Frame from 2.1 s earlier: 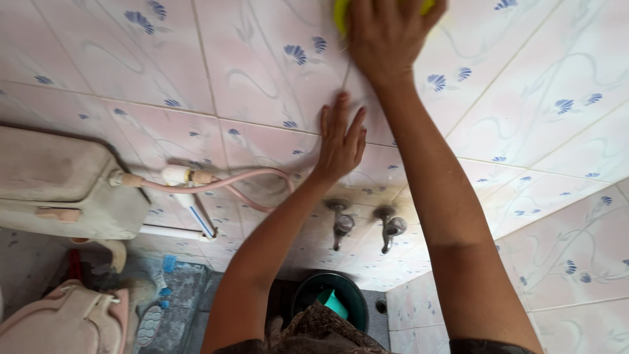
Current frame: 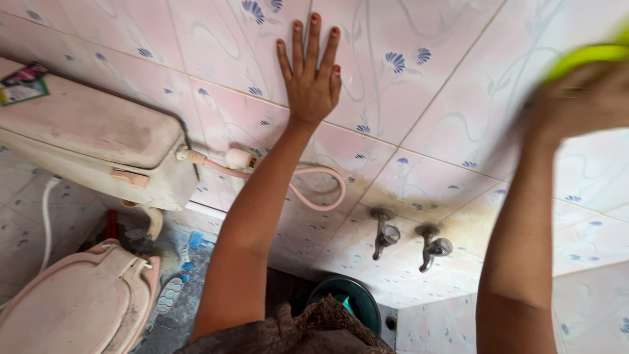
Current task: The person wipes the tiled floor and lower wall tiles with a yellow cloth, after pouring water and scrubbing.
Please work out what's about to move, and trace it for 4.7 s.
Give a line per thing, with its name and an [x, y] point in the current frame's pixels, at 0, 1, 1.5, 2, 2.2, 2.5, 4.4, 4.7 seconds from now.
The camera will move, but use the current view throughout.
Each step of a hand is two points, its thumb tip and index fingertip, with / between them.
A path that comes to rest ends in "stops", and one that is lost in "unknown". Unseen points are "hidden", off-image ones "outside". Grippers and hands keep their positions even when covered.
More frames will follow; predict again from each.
yellow cloth: hidden [359, 155] [528, 189] [528, 187] [600, 225] [591, 178] hidden outside
left hand: [335, 64]/[335, 29] [356, 71]/[346, 34] [432, 93]/[438, 57] [420, 96]/[419, 65] [427, 92]/[434, 56] [423, 98]/[432, 65] [410, 106]/[426, 76] [411, 103]/[424, 73]

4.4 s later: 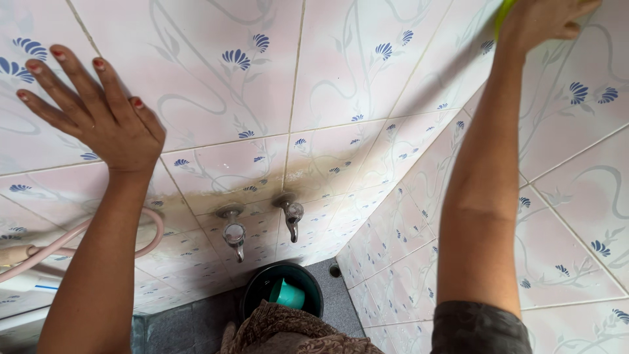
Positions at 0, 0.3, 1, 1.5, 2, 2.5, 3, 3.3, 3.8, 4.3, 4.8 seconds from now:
yellow cloth: hidden [481, 63] [363, 114] [406, 113] [378, 180] [294, 153] [335, 139] [322, 134] [346, 106] [318, 78] [361, 99]
left hand: [127, 101]/[100, 62] [126, 98]/[98, 58] [129, 100]/[101, 59] [129, 102]/[103, 65] [122, 93]/[93, 53] [129, 102]/[105, 63] [130, 103]/[110, 66] [134, 104]/[116, 69] [139, 106]/[123, 71] stops

